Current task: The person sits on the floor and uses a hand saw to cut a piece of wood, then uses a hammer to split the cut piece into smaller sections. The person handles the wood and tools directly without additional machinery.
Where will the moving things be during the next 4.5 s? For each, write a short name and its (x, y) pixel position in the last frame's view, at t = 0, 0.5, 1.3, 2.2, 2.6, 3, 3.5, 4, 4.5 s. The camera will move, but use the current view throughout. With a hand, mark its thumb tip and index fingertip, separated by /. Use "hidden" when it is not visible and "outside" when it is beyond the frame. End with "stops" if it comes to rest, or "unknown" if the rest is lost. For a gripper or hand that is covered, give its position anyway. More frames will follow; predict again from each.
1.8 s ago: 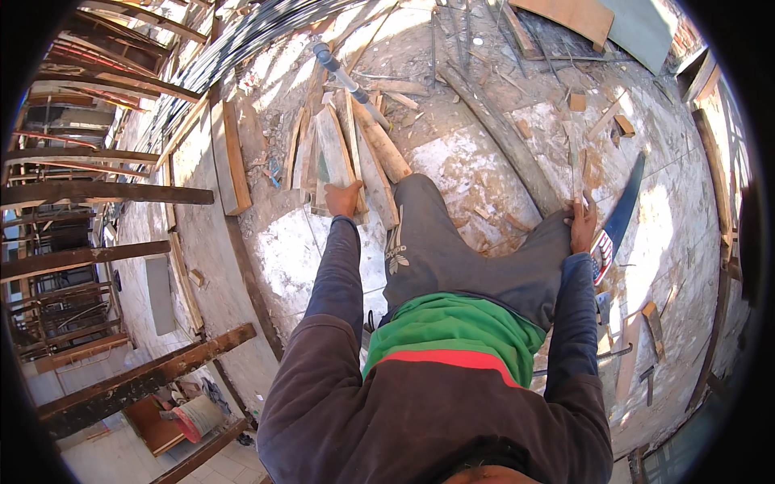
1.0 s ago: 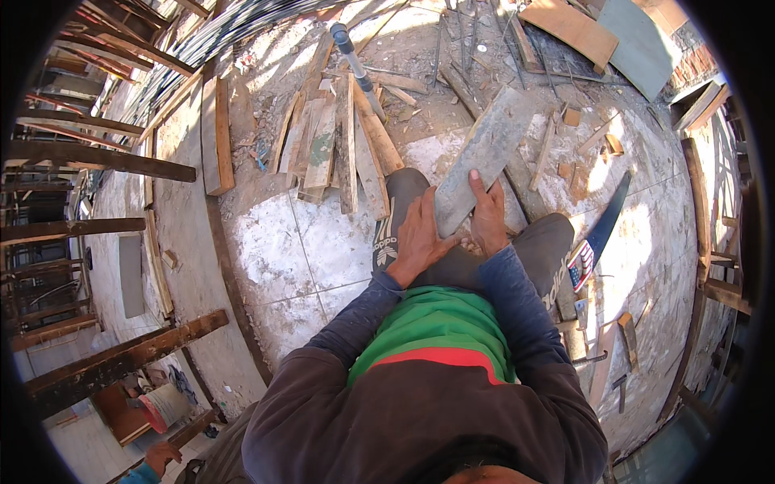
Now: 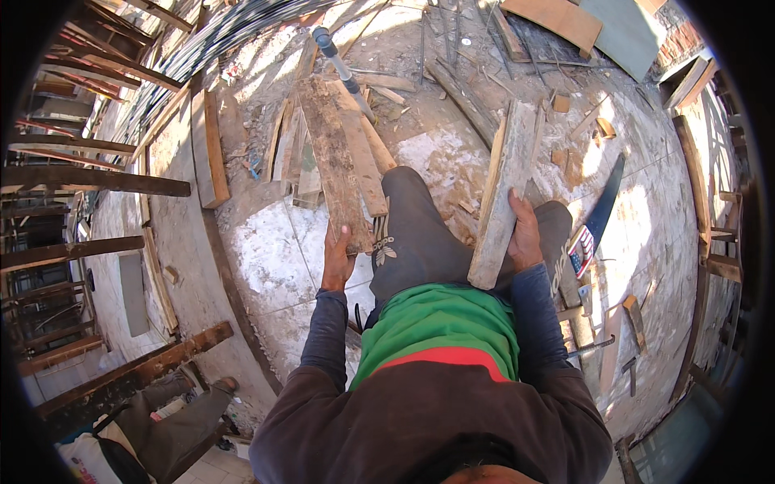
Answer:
tapered plank with dark holes: (493, 181) (468, 154) (489, 188) (487, 184) (517, 179) (521, 162) (536, 179) (517, 151) (481, 156)
grey weathered plank: (506, 194) (482, 172) (516, 182) (498, 182) (529, 183) (551, 168) (557, 181) (528, 145) (483, 148)
long dark-stained plank: (334, 167) (454, 134) (456, 130) (528, 178) (558, 178) (586, 156) (583, 150) (533, 121) (487, 135)
left hand: (345, 224)/(351, 213) (424, 234)/(434, 212) (437, 213)/(444, 196) (438, 192)/(458, 189) (500, 239)/(516, 232) (498, 245)/(488, 190) (484, 234)/(492, 180) (502, 156)/(486, 109) (477, 173)/(472, 126)
right hand: (513, 191)/(502, 182) (493, 174)/(484, 158) (524, 179)/(530, 165) (542, 171)/(534, 159) (557, 198)/(511, 176) (569, 177)/(558, 146) (555, 160)/(560, 148) (500, 164)/(515, 138) (465, 171)/(487, 146)

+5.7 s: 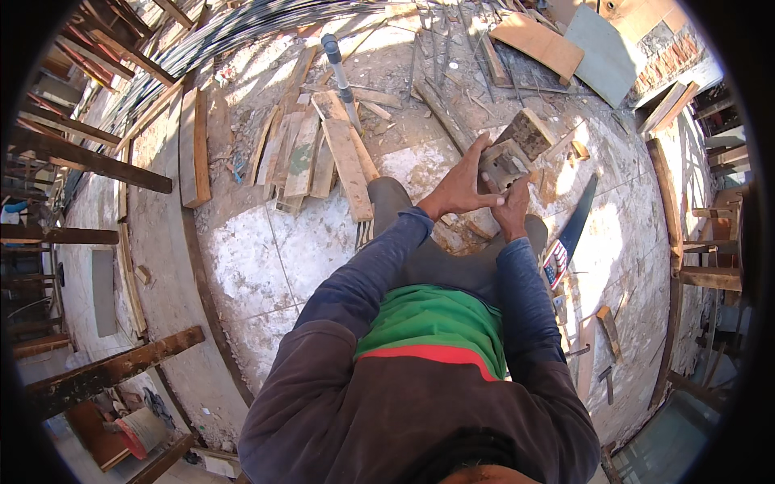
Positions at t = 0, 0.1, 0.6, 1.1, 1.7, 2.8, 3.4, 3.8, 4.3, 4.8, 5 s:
tapered plank with dark holes: (501, 168) (515, 169) (581, 220) (583, 255) (585, 177) (432, 204) (438, 204) (457, 182) (436, 208) (426, 204) (429, 205)
grey weathered plank: (509, 159) (512, 156) (571, 198) (575, 222) (590, 147) (463, 194) (462, 192) (461, 191) (461, 191) hidden hidden
long dark-stained plank: (522, 139) (543, 142) (602, 208) (604, 231) (610, 155) (450, 196) (444, 197) (444, 197) (444, 197) (433, 206) (439, 204)
pale tan plank: (348, 168) (348, 168) (336, 155) (350, 137) (352, 147) stops
left hand: (501, 204)/(482, 134) (491, 212)/(481, 142) (369, 192)/(354, 187) (368, 173)/(360, 178) (533, 199)/(525, 120) (438, 220)/(430, 188) (448, 212)/(438, 191) (470, 185)/(439, 182) (381, 209)/(376, 208) (375, 233)/(371, 235) (377, 234)/(372, 235)
right hand: (485, 176)/(516, 159) (504, 169)/(538, 155) (608, 222)/(633, 220) (616, 263)/(637, 262) (598, 167)/(618, 164) (465, 196)/(453, 203) (461, 271)/(464, 259) (473, 229)/(473, 217) (479, 214)/(477, 190) (469, 194)/(464, 168) (478, 190)/(481, 171)

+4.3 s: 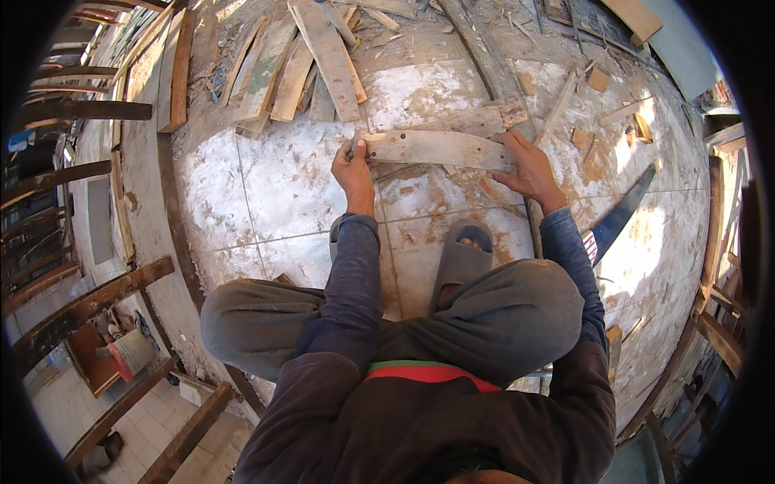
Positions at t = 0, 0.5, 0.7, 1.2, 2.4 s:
long dark-stained plank: (441, 133) (430, 146) (439, 144) (436, 147) (446, 140)
left hand: (361, 140)/(357, 138) (357, 168)/(354, 169) (359, 170)/(355, 169) (366, 167)/(364, 167) (425, 171)/(413, 121)
right hand: (494, 170)/(496, 137) (486, 140)/(485, 102) (501, 137)/(510, 113) (505, 123)/(511, 113) (497, 182)/(512, 162)

